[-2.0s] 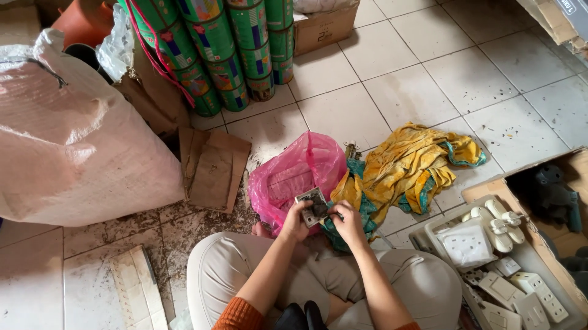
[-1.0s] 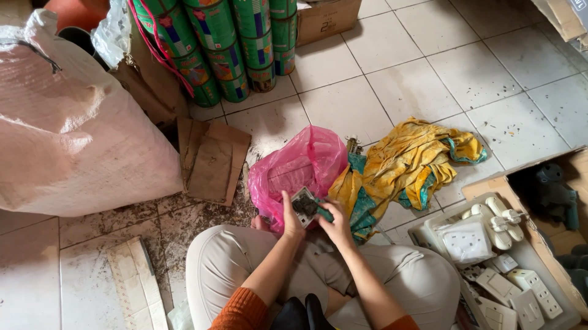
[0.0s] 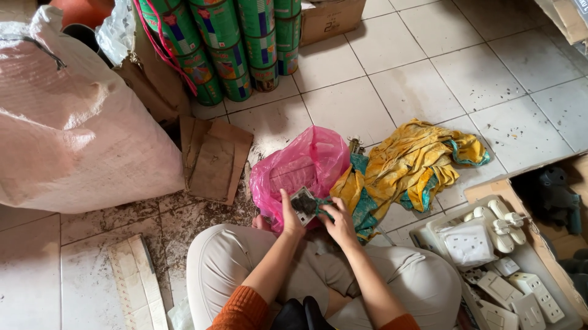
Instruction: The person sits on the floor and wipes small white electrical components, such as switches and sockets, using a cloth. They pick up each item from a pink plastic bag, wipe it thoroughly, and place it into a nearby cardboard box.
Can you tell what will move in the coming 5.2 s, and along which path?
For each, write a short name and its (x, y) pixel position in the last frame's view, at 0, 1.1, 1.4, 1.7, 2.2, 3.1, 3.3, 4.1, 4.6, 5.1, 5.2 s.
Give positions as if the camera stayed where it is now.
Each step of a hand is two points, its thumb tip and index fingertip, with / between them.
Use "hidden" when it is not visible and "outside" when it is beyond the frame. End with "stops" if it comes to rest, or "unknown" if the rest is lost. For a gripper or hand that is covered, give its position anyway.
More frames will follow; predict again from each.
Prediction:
left hand: (280, 186)/(305, 187) (278, 191)/(300, 192) (285, 187)/(302, 190) (301, 187)/(301, 188) (295, 192)/(297, 192) (284, 190)/(310, 186) (286, 191)/(312, 187) (296, 192)/(305, 192) (303, 192)/(309, 190) (303, 193)/(308, 190) (298, 190)/(310, 188)
right hand: (319, 214)/(321, 208) (314, 218)/(312, 220) (319, 219)/(318, 217) (322, 220)/(319, 217) (322, 222)/(321, 220) (343, 209)/(344, 206) (335, 205)/(336, 202) (311, 223)/(312, 217) (316, 218)/(319, 212) (338, 219)/(333, 214) (337, 204)/(333, 204)

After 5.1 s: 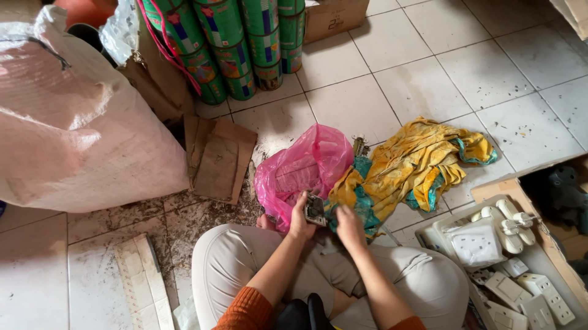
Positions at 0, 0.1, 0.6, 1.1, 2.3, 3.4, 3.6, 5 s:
white square power socket: (315, 210) (315, 208) (326, 213) (316, 208) hidden hidden (335, 217) (339, 220)
left hand: (307, 192)/(311, 188) (301, 188)/(313, 187) (320, 194)/(332, 191) (339, 220)/(316, 184) (352, 242)/(353, 203) (345, 239)/(334, 204) (346, 241)/(334, 212) (348, 243)/(344, 205)
right hand: (341, 218)/(336, 213) (340, 204)/(337, 203) (356, 191)/(356, 189) (384, 188)/(391, 185) (392, 194)/(399, 197) (335, 214)/(336, 213) (342, 203)/(340, 203) (346, 207)/(349, 205)

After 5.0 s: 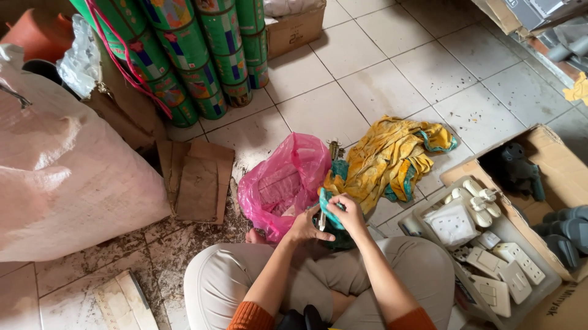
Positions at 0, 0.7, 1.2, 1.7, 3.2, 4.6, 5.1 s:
white square power socket: (322, 219) (325, 223) (327, 224) (330, 225) (320, 222) (325, 216) (334, 227)
left hand: (334, 240)/(325, 205) (332, 244)/(327, 213) (336, 247)/(330, 213) (339, 250)/(334, 214) (335, 240)/(323, 214) (343, 235)/(319, 197) (339, 253)/(333, 215)
right hand: (327, 206)/(329, 204) (325, 211)/(327, 208) (328, 207)/(330, 206) (332, 204)/(334, 202) (328, 215)/(331, 215) (333, 213)/(340, 206) (332, 205)/(333, 205)

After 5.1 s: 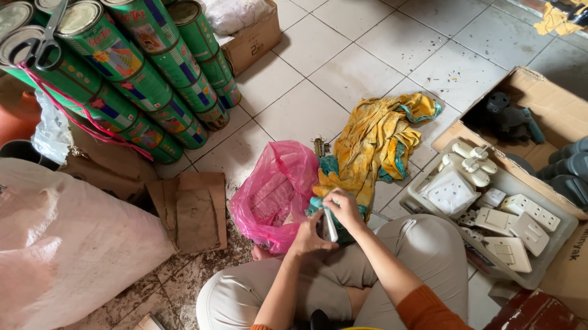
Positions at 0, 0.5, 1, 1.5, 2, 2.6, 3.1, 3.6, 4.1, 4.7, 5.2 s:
white square power socket: (329, 225) (329, 221) (317, 220) (329, 224) (327, 224) (315, 213) (320, 218) (321, 221) (319, 221) (319, 219) (310, 214)
left hand: (338, 249)/(326, 213) (338, 245)/(324, 205) (336, 231)/(312, 201) (336, 250)/(327, 211) (335, 250)/(323, 208) (324, 229)/(304, 192) (332, 240)/(315, 194) (329, 242)/(314, 201) (327, 243)/(313, 199) (328, 242)/(313, 197) (326, 234)/(308, 199)
right hand: (322, 203)/(323, 203) (343, 193)/(346, 192) (321, 213)/(326, 204) (330, 202)/(329, 199) (326, 204)/(329, 200) (329, 200)/(333, 199) (326, 208)/(334, 204) (327, 212)/(335, 207) (323, 214)/(332, 210) (321, 212)/(329, 205) (315, 220)/(310, 219)

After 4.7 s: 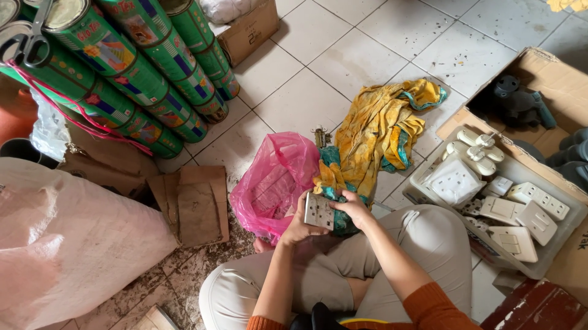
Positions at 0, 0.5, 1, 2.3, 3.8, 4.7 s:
white square power socket: (319, 212) (310, 207) (319, 217) (317, 212) (311, 204) (478, 169)
left hand: (328, 235)/(312, 190) (326, 227)/(308, 192) (334, 238)/(320, 204) (331, 233)/(314, 196) (327, 220)/(302, 189) (324, 219)/(317, 200)
right hand: (322, 204)/(329, 197) (314, 213)/(310, 212) (317, 196)/(310, 197) (321, 199)/(316, 193) (318, 197)/(321, 190) (494, 174)/(512, 171)

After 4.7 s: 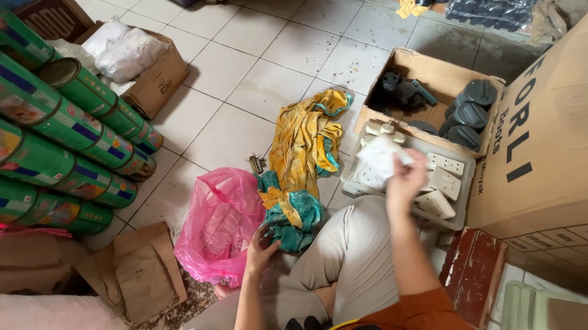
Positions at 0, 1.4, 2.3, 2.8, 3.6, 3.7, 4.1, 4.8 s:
white square power socket: (384, 156) (403, 177) stops
pink plastic bag: (220, 225) (220, 225) (220, 225) (216, 223) (190, 238) stops
cream switch plate: hidden hidden (250, 245) (230, 232) (198, 223) (203, 224) (258, 229) (255, 227)
left hand: (279, 241)/(267, 225) (246, 238)/(230, 231) (258, 246)/(240, 246) (229, 238)/(225, 234) (203, 238)/(200, 240) (210, 237)/(205, 240) (265, 233)/(259, 235) (256, 234)/(253, 237)
right hand: (396, 156)/(406, 150) (303, 187)/(305, 180) (297, 214)/(304, 202) (306, 181)/(308, 176) (294, 199)/(298, 192) (290, 201)/(299, 190) (266, 223)/(266, 220) (263, 233)/(266, 228)

